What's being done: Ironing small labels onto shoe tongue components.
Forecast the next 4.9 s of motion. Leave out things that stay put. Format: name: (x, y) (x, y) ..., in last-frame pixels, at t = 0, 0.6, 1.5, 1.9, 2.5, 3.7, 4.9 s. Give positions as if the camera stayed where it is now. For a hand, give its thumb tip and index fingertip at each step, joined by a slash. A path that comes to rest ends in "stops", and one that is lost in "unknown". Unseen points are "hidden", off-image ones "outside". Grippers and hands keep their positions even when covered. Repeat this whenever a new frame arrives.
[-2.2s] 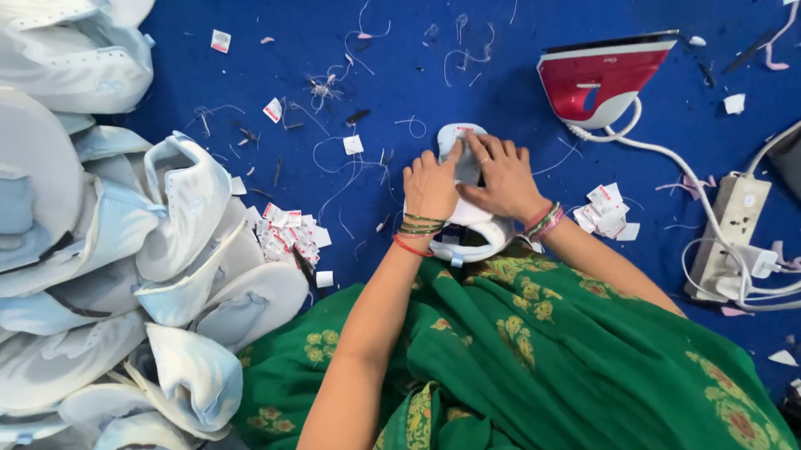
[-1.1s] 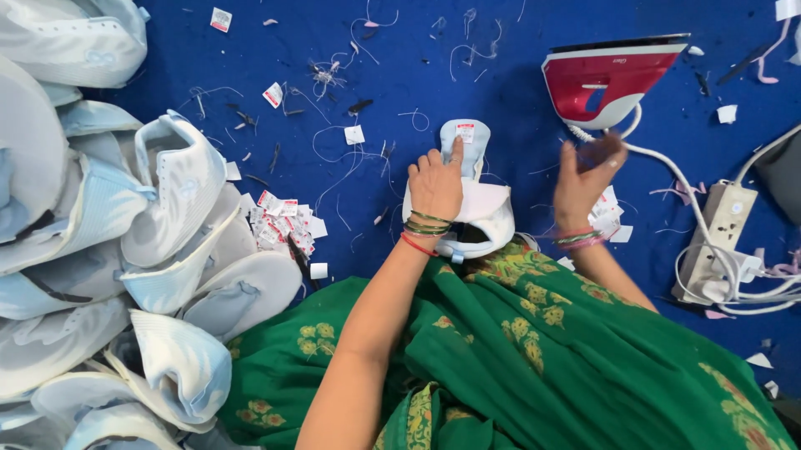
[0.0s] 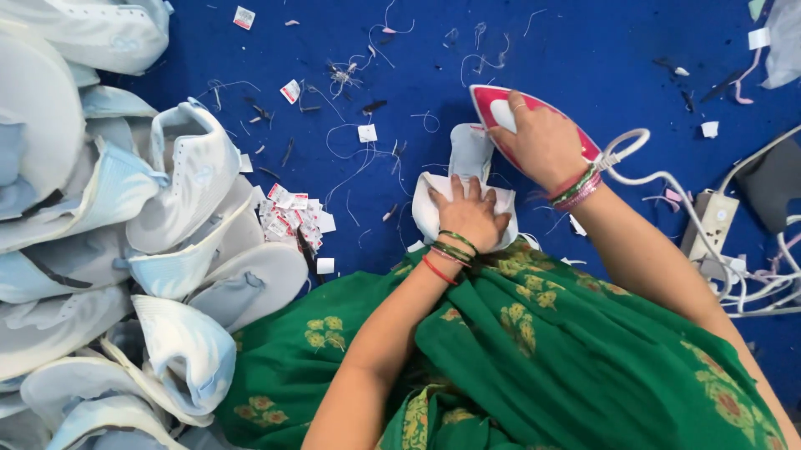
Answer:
red and white electric iron: (532, 131) (534, 156) (547, 135) (622, 61) (615, 115) (597, 93) (597, 93)
left hand: (505, 218)/(491, 191) (511, 216)/(495, 191) (514, 218)/(496, 206) outside (354, 329)/(354, 324) (46, 304)/(35, 292) outside
right hand: (491, 131)/(514, 95) (499, 159)/(508, 123) (518, 114)/(552, 94) (607, 75)/(638, 69) (596, 138)/(622, 135) outside (660, 252)/(669, 229)

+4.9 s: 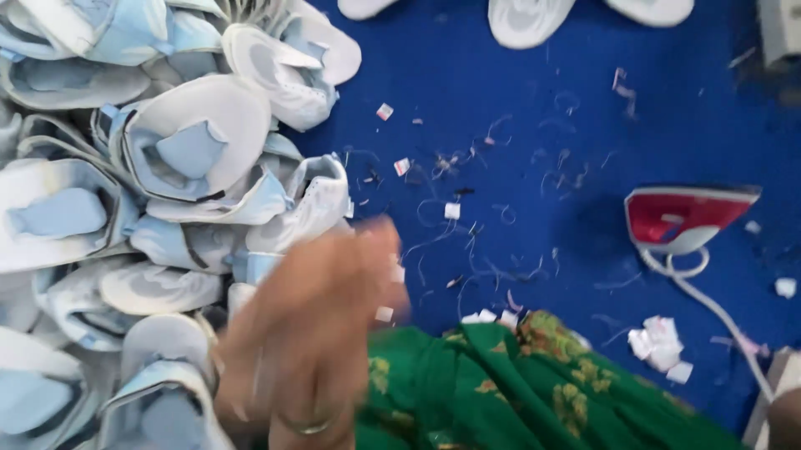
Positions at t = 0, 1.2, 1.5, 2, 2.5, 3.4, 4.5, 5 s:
red and white electric iron: (685, 219) (685, 219) (685, 219) (685, 219) (685, 219) (685, 219) (599, 246) (599, 227)
white and light blue shoe upper: (304, 206) (544, 220) (553, 257) (506, 287) (508, 293) (511, 299) (521, 299) (524, 288)
small white label with red print: hidden hidden hidden hidden (643, 329) (545, 243) hidden hidden
left hand: (370, 283)/(380, 260) (511, 207)/(485, 167) (564, 255)/(544, 255) (551, 274)/(549, 241) (547, 286)/(547, 247) (543, 281)/(541, 246) (549, 281)/(543, 244) (563, 309)/(546, 274)
right hand: (741, 332)/(749, 308) (579, 245)/(568, 247) (601, 250)/(644, 221) (549, 314)/(547, 296) (637, 330)/(651, 331) (550, 244)/(549, 238) (557, 247)/(576, 221) (556, 232)/(576, 212)

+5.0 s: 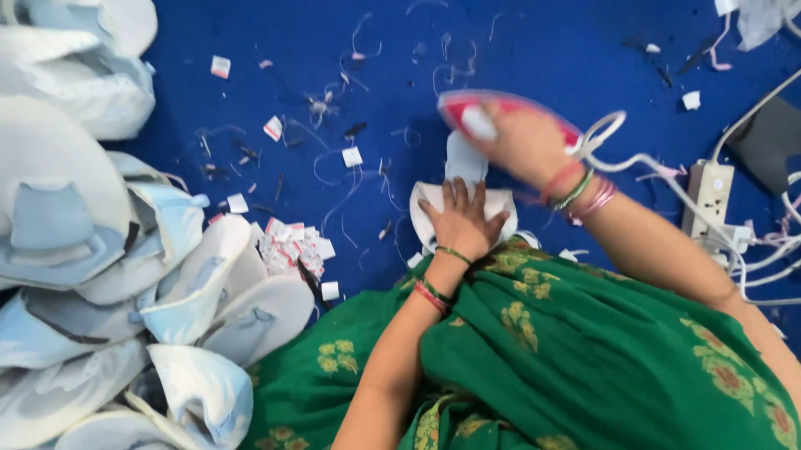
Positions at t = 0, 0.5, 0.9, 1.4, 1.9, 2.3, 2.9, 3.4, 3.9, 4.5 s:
red and white electric iron: (511, 125) (505, 152) (493, 138) (513, 109) (574, 120) (560, 97) stops
white and light blue shoe upper: (463, 204) (462, 209) (463, 206) (389, 64) hidden hidden hidden hidden hidden hidden
white and light blue shoe upper: (156, 231) (156, 231) (156, 231) (156, 231) (130, 260) (144, 140) (453, 152) (489, 161) (458, 172) (460, 196)
small white label with red print: hidden hidden hidden hidden hidden hidden hidden hidden (443, 251) (400, 232)
left hand: (505, 217)/(478, 184) (504, 216)/(478, 183) (507, 215)/(478, 179) (383, 78)/(384, 7) (182, 183)/(112, 181) (183, 152)/(147, 126) (413, 168)/(396, 135) (470, 153)/(454, 137) (437, 247)/(426, 248) (404, 231)/(403, 228)
right hand: (470, 140)/(484, 107) (473, 165)/(477, 131) (458, 146)/(468, 109) (504, 98)/(528, 86) (572, 135)/(602, 95) (557, 150)/(592, 118) (503, 133)/(481, 119) (523, 108)/(538, 81) (457, 182)/(429, 171) (464, 210)/(443, 188)

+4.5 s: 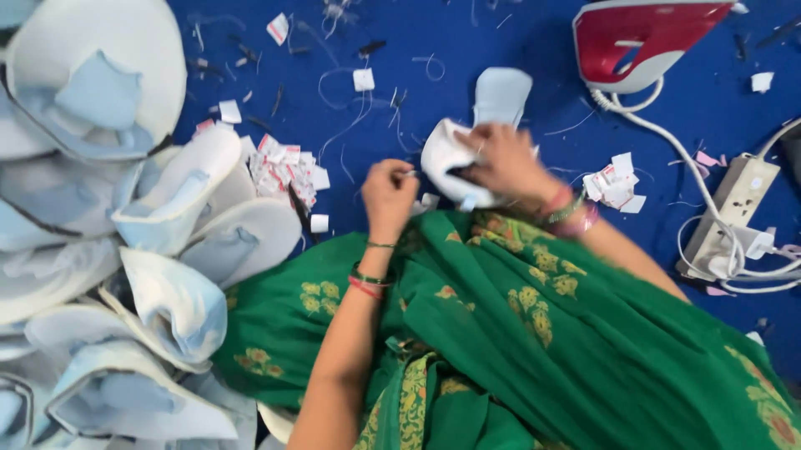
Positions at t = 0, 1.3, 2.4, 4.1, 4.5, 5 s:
red and white electric iron: (641, 44) (641, 44) (594, 72) outside (645, 66) (641, 52)
white and light blue shoe upper: (479, 148) (483, 170) (491, 160) hidden hidden hidden
white and light blue shoe upper: (98, 82) (98, 82) (98, 82) (98, 82) (82, 63) (440, 106)
small white label with red print: (408, 174) (502, 105) (521, 94) hidden hidden hidden
left hand: (412, 173)/(411, 171) (483, 143)/(495, 109) (530, 189)/(522, 152) outside (63, 121)/(10, 129) (385, 37)/outside
right hand: (481, 163)/(464, 134) (493, 162)/(509, 113) (542, 72)/(582, 52) (644, 29)/outside (620, 104)/(641, 78) (524, 133)/(488, 104)

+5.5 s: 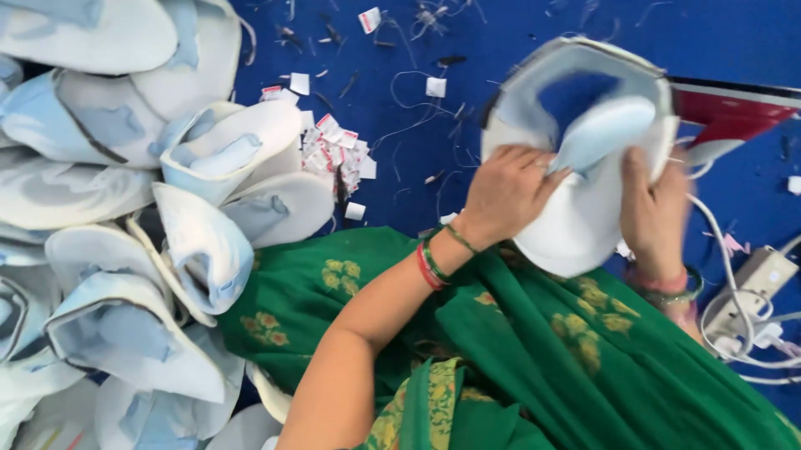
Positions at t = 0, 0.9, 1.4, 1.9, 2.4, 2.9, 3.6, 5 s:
red and white electric iron: (723, 122) (723, 122) (723, 122) (723, 122) (723, 122) (613, 143) (580, 142) (700, 81)
white and light blue shoe upper: (579, 150) (505, 178) (490, 204) (496, 203) (497, 205) (499, 203) (498, 195) hidden
small white label with red print: hidden (321, 130) (520, 134) (528, 133) (529, 133) hidden hidden hidden
left hand: (567, 175)/(554, 160) (321, 131)/(315, 130) (520, 125)/(522, 123) (510, 145)/(523, 126) (495, 173)/(523, 139) (505, 168)/(528, 139) (541, 226)/(538, 196) unknown
right hand: (631, 153)/(635, 137) (507, 181)/(494, 160) (507, 189)/(530, 154) (509, 184)/(531, 139) (625, 179)/(672, 181) (549, 149)/(579, 113) (528, 142)/(556, 112) (676, 108)/(718, 83)

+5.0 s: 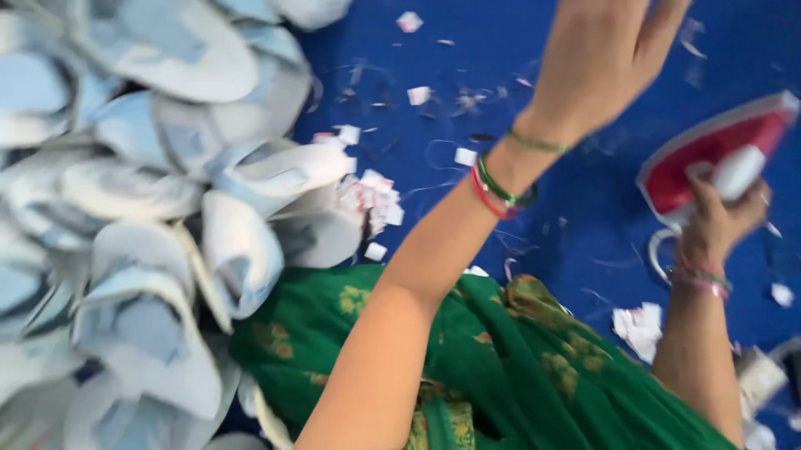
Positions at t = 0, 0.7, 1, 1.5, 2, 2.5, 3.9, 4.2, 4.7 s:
red and white electric iron: (716, 162) (709, 207) (709, 207) (709, 207) (709, 207) (709, 207) (709, 207) (722, 207) (644, 218)
white and light blue shoe upper: (275, 179) (366, 146) (558, 194) (620, 224) (574, 228) (566, 226) (552, 255) stops
right hand: (697, 188)/(735, 171) (642, 235)/(675, 231) (632, 231)/(581, 210) (635, 241)/(656, 208) (560, 258)/(547, 224) (560, 248)/(549, 221) (574, 251)/(597, 219) (657, 234)/(703, 232) (600, 219)/(633, 212)

